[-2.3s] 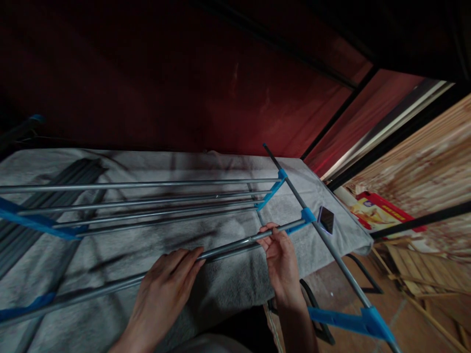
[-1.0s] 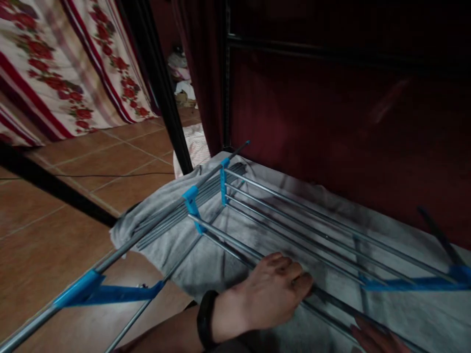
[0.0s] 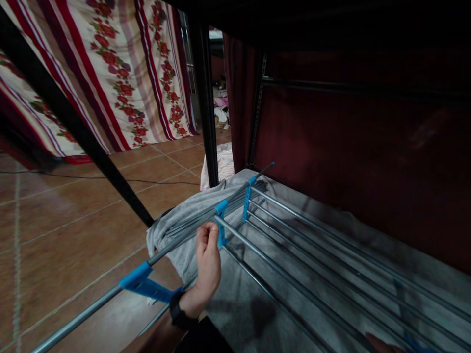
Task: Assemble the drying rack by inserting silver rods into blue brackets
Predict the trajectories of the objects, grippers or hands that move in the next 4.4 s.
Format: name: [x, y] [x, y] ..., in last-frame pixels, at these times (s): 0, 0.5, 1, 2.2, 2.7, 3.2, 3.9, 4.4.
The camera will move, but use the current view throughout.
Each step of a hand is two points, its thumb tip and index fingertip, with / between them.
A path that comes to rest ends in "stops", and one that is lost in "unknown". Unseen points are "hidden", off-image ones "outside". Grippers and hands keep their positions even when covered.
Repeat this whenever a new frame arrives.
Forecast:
silver rod: hidden hidden [292, 282] [289, 273] [290, 273] [291, 270] [298, 272] [300, 271]
left hand: [214, 226]/[216, 229] [224, 208]/[225, 203] [225, 206]/[229, 201] [217, 213]/[224, 205] [215, 212]/[224, 206] [222, 215]/[223, 201] [222, 218]/[227, 217] [224, 218]/[228, 218]

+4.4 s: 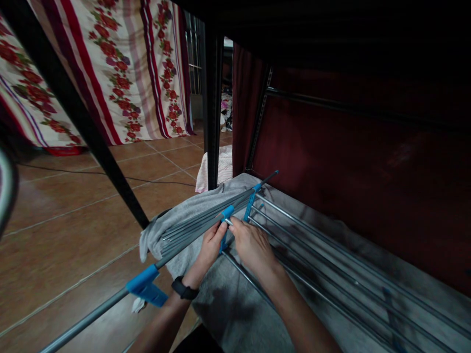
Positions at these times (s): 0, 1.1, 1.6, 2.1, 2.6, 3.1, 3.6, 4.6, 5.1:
silver rod: [302, 277] [297, 284] [307, 287] [325, 296] [318, 293] [326, 299] [318, 292] [297, 281] [298, 280]
silver rack frame with blue brackets: [298, 272] [297, 272] [312, 281] [333, 294] [344, 301] [358, 308] [353, 306] hidden hidden
right hand: [234, 226]/[229, 229] [230, 223]/[228, 229] [254, 249]/[258, 234] outside outside outside outside unknown

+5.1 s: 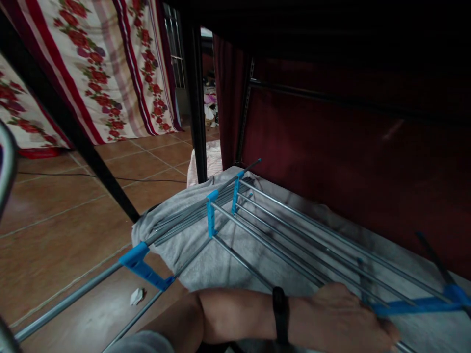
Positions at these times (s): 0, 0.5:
left hand: [388, 343]/[377, 336] [363, 325]/[360, 320]

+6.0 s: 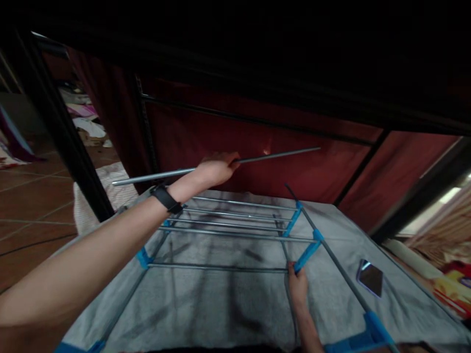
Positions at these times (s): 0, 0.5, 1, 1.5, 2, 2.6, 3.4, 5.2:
silver rod: [224, 164] [241, 253] [212, 276] [212, 272] [214, 270] [210, 264] [206, 264] [204, 264]
silver rack frame with blue brackets: [227, 240] [227, 240] [220, 246] [220, 246] [220, 246] [220, 246] [220, 246] [217, 251]
left hand: [238, 165]/[237, 164] [253, 253]/[258, 250] [227, 274]/[230, 275] [227, 271]/[229, 271] [229, 269]/[231, 269] [230, 267]/[232, 266] [191, 265]/[195, 262] [122, 248]/[144, 252]

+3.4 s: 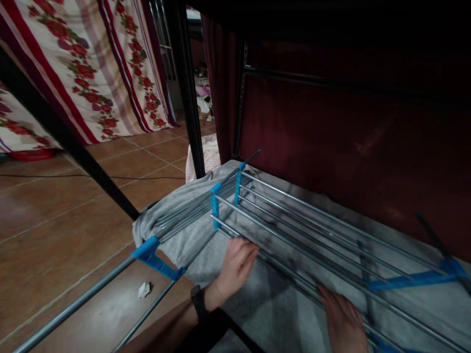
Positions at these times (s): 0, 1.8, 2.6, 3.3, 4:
left hand: [254, 253]/[258, 251] [206, 204]/[218, 214] [211, 202]/[215, 209] [211, 200]/[218, 211] [208, 204]/[218, 213]
right hand: [331, 308]/[318, 286] [221, 227]/[218, 223] [216, 221]/[218, 221] [218, 224]/[218, 224] [225, 226]/[220, 217]

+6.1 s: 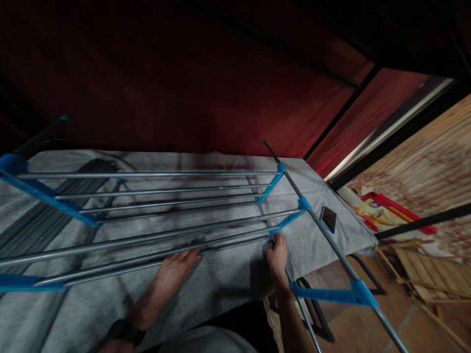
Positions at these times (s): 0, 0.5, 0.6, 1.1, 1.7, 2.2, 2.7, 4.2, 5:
right hand: [272, 244]/[274, 234] [269, 238]/[272, 236] stops

